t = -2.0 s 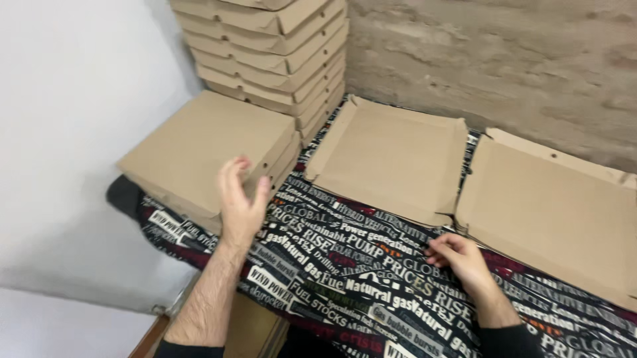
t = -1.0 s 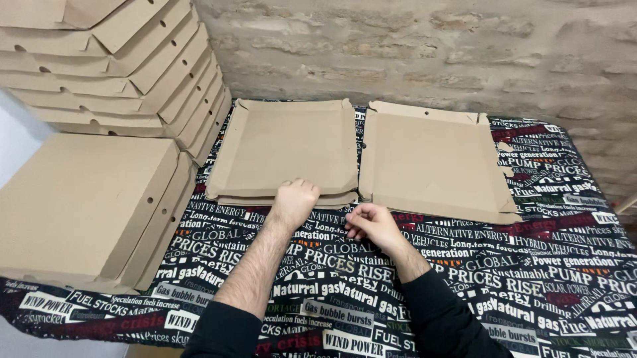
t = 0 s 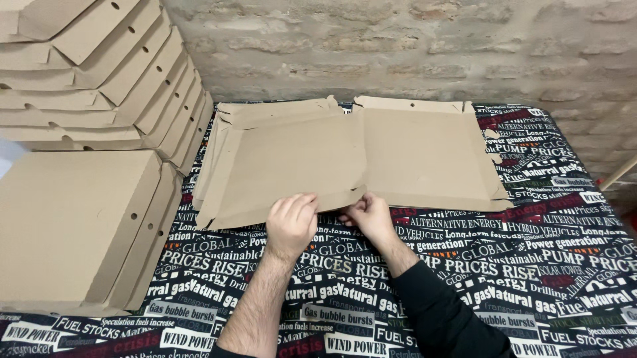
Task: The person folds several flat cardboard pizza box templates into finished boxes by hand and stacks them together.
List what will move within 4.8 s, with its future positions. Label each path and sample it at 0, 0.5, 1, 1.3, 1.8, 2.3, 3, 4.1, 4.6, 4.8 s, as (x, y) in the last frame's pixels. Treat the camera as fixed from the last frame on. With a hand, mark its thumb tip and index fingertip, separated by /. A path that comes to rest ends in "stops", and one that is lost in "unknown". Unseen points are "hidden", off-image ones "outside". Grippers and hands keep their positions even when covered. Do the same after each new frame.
brown cardboard pizza box base: (289, 167) (299, 173) (346, 180) (350, 175) (384, 156) (379, 148) (361, 194) (380, 161) stops
left hand: (312, 205)/(317, 204) (318, 211)/(323, 208) (344, 235)/(349, 232) (351, 236)/(347, 231) (350, 221)/(345, 211) (351, 226)/(332, 205) (281, 184)/(297, 185) (351, 240)/(341, 208) (345, 230)/(332, 213) (343, 229)/(332, 213)
right hand: (342, 210)/(348, 204) (346, 192)/(349, 182) (423, 179)/(388, 176) (406, 187)/(396, 186) (402, 182)/(397, 184) (396, 185)/(394, 180) (467, 162)/(431, 164) (428, 176)/(426, 177) stops

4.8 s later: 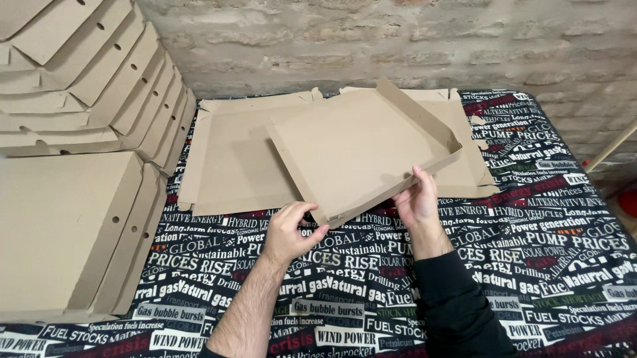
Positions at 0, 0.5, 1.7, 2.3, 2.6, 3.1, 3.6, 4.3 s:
brown cardboard pizza box base: (362, 151) (364, 147) (335, 185) (274, 169) (267, 173) stops
brown cardboard pizza box lid with holes: (460, 174) (460, 174) (460, 174) (460, 174) (460, 174) (460, 174) (460, 174) (409, 143)
left hand: (328, 224)/(317, 209) (327, 227)/(302, 194) (257, 181)/(255, 184) (188, 192)/(193, 198) (285, 230)/(261, 198) (289, 233)/(277, 225) (288, 234)/(279, 224) (307, 233)/(291, 224)
right hand: (414, 168)/(413, 167) (421, 169)/(422, 166) (414, 167)/(411, 165) (347, 209)/(355, 171) (329, 233)/(334, 182) (369, 196)/(372, 184) (371, 197)/(372, 193) (376, 189)/(377, 186)

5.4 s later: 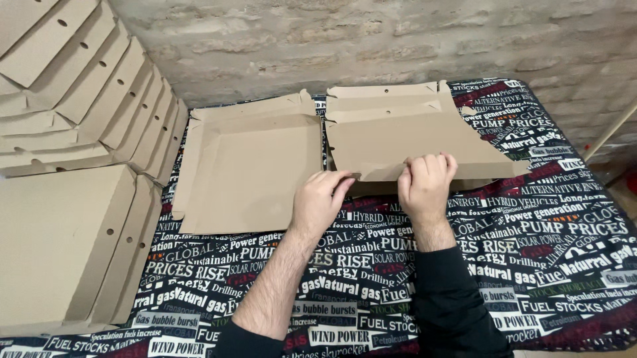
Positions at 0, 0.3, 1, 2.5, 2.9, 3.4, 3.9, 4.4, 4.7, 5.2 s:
brown cardboard pizza box lid with holes: (410, 145) (410, 148) (404, 148) (373, 133) (372, 136) (369, 130) (342, 131) (341, 156) (337, 161) (318, 142)
left hand: (350, 181)/(351, 175) (353, 178)/(354, 168) (362, 183)/(350, 170) (349, 229)/(331, 195) (335, 213)/(332, 210) (335, 211)/(336, 207) (293, 191)/(285, 179) (267, 189)/(266, 178) (262, 188)/(265, 178) (281, 192)/(272, 177)
right hand: (406, 168)/(407, 165) (400, 173)/(400, 172) (384, 182)/(389, 182) (413, 167)/(413, 163) (414, 165)/(416, 162) (399, 167)/(408, 161) (393, 171)/(393, 162) (477, 146)/(435, 131) (431, 150)/(419, 157) (379, 182)/(380, 171)

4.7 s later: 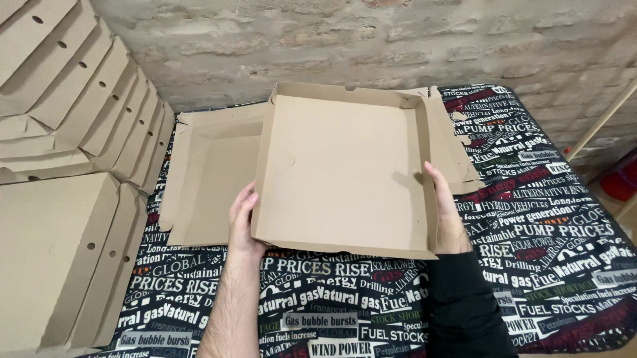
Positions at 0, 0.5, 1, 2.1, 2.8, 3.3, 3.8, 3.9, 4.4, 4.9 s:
brown cardboard pizza box lid with holes: (344, 169) (317, 149) (344, 197) (374, 137) (373, 142) (373, 146) (369, 150) (369, 150) (364, 146) (357, 148)
left hand: (253, 194)/(256, 184) (273, 198)/(264, 182) (253, 193)/(257, 188) (337, 228)/(335, 214) (332, 225)/(333, 228) (336, 221)/(333, 219) (336, 225)/(338, 223) stops
right hand: (427, 156)/(413, 162) (372, 187)/(372, 175) (446, 156)/(419, 155) (412, 166)/(414, 160) (412, 164)/(412, 161) (403, 166)/(406, 165) (404, 163)/(406, 166) (403, 163)/(405, 167) (394, 167)/(395, 168) (391, 172)/(392, 170)

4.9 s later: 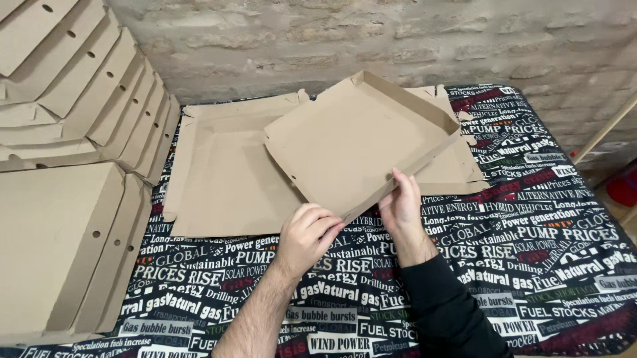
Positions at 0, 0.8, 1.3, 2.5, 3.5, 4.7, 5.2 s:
brown cardboard pizza box base: (247, 178) (248, 180) (257, 180) (259, 182) (253, 210) hidden hidden
brown cardboard pizza box lid with holes: (362, 145) (413, 122) (416, 105) (242, 113) (233, 153) (253, 171) (255, 170)
left hand: (341, 221)/(341, 221) (204, 241)/(164, 222) (208, 238)/(182, 218) (211, 239)/(196, 227) (209, 239)/(195, 227) (207, 242)/(194, 212) (210, 243)/(195, 212)
right hand: (396, 171)/(398, 168) (446, 161)/(443, 159) (441, 139)/(449, 121) (263, 128)/(257, 102) (249, 197)/(243, 171) (319, 175)/(321, 167) (331, 218)/(334, 208)

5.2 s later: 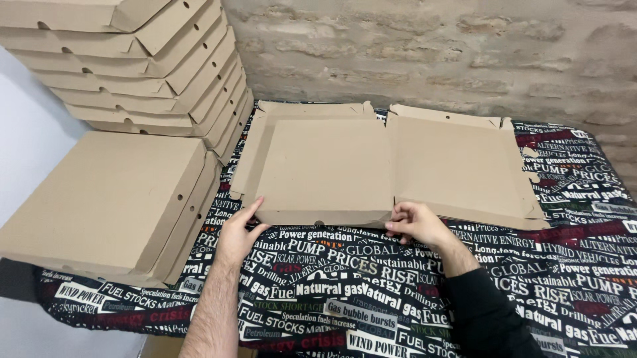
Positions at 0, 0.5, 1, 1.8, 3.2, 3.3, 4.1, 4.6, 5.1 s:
brown cardboard pizza box lid with holes: (322, 169) (323, 170) (323, 170) (322, 164) (100, 186) (104, 183) (100, 193) stops
brown cardboard pizza box base: (313, 111) (313, 111) (313, 111) (313, 111) (313, 111) (313, 111) (313, 111) (310, 151) (312, 154)
left hand: (267, 228)/(261, 197) (267, 229)/(265, 199) (277, 231)/(266, 199) (291, 190)/(258, 202) (20, 243)/(24, 247) (31, 231)/(30, 262) (341, 217)/(337, 205) (338, 196)/(341, 196) (333, 196)/(332, 202)
right hand: (387, 227)/(390, 219) (403, 200)/(399, 205) (382, 202)/(385, 210) (387, 199)/(384, 207) (374, 219)/(373, 226) (373, 221)/(374, 228) (365, 231)/(366, 231) (362, 231)/(363, 233) (375, 229)/(372, 228)

